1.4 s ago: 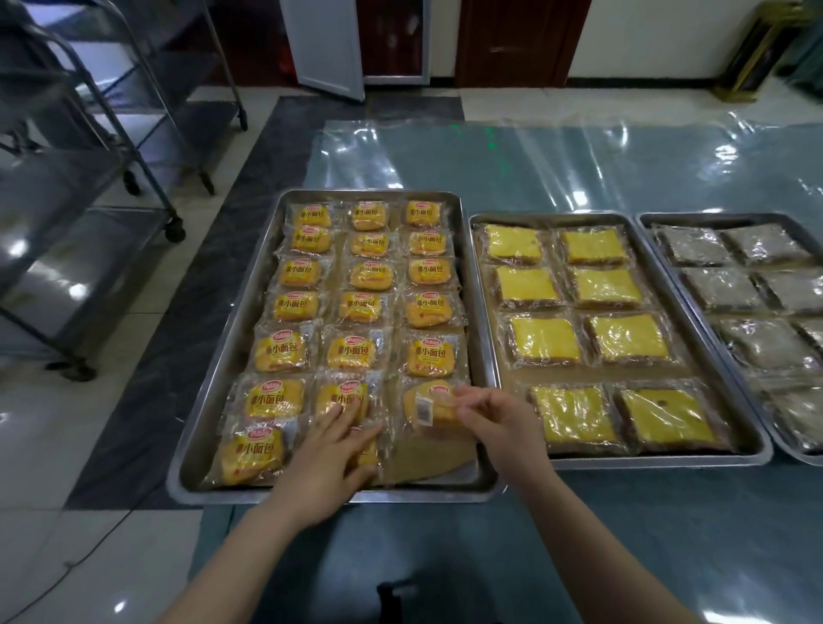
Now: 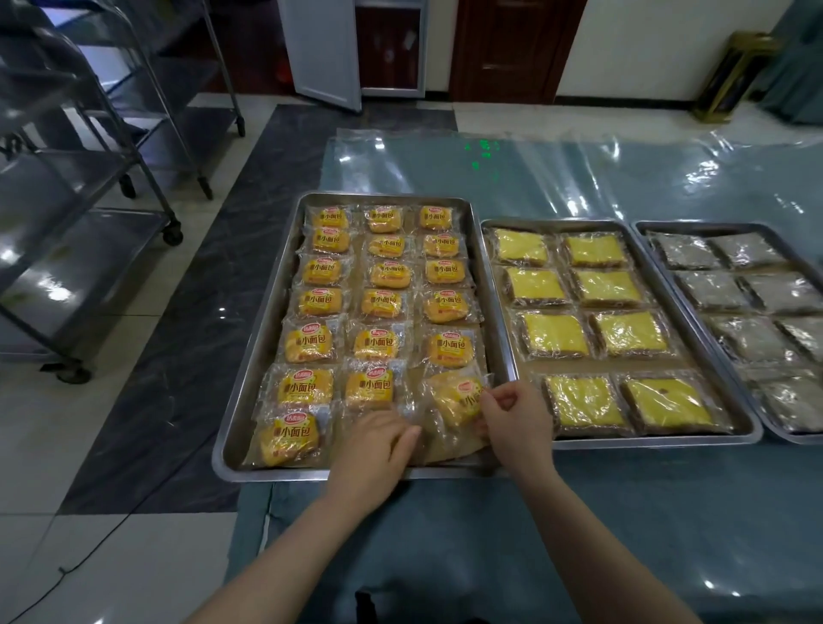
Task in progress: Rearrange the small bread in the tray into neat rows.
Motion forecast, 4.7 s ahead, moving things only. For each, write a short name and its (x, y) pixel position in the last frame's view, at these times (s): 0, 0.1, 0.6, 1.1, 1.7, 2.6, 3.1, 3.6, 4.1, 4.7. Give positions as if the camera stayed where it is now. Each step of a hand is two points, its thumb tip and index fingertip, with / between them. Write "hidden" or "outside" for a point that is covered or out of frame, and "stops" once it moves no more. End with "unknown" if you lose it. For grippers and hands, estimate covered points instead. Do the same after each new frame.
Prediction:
small yellow bread in clear wrapper: (459, 399) (459, 410) (462, 436) hidden hidden (464, 418) stops
left hand: (417, 426)/(422, 426) (426, 421)/(433, 427) (435, 435)/(430, 425) (391, 401)/(404, 387) (413, 423)/(405, 372) (408, 317)/(382, 281) (408, 265)/(400, 235) (411, 251)/(396, 231) (411, 234)/(396, 211) (343, 244)/(330, 219)
right hand: (483, 394)/(487, 399) (480, 401)/(484, 409) (467, 430)/(464, 396) (420, 414)/(441, 355) (415, 415)/(428, 363) (419, 314)/(435, 280) (424, 255)/(429, 231) (416, 242)/(419, 219) (417, 230)/(419, 214) (365, 239)/(366, 219)

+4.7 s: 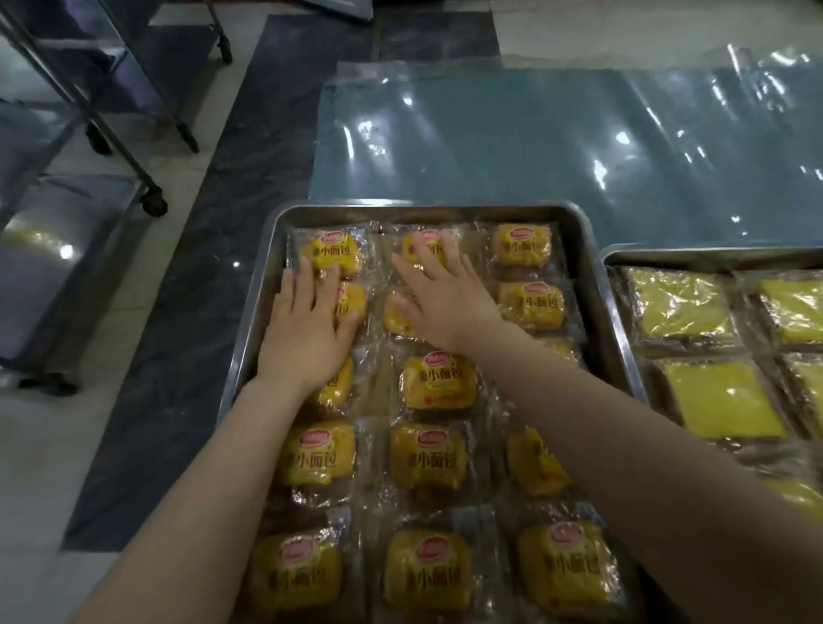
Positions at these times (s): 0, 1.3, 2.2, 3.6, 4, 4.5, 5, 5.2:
left hand: (356, 306)/(331, 257) (350, 339)/(306, 289) (345, 462)/(306, 388) outside outside outside outside outside
right hand: (395, 292)/(395, 248) (388, 290)/(403, 239) (386, 448)/(423, 361) outside/(421, 618) outside outside outside outside

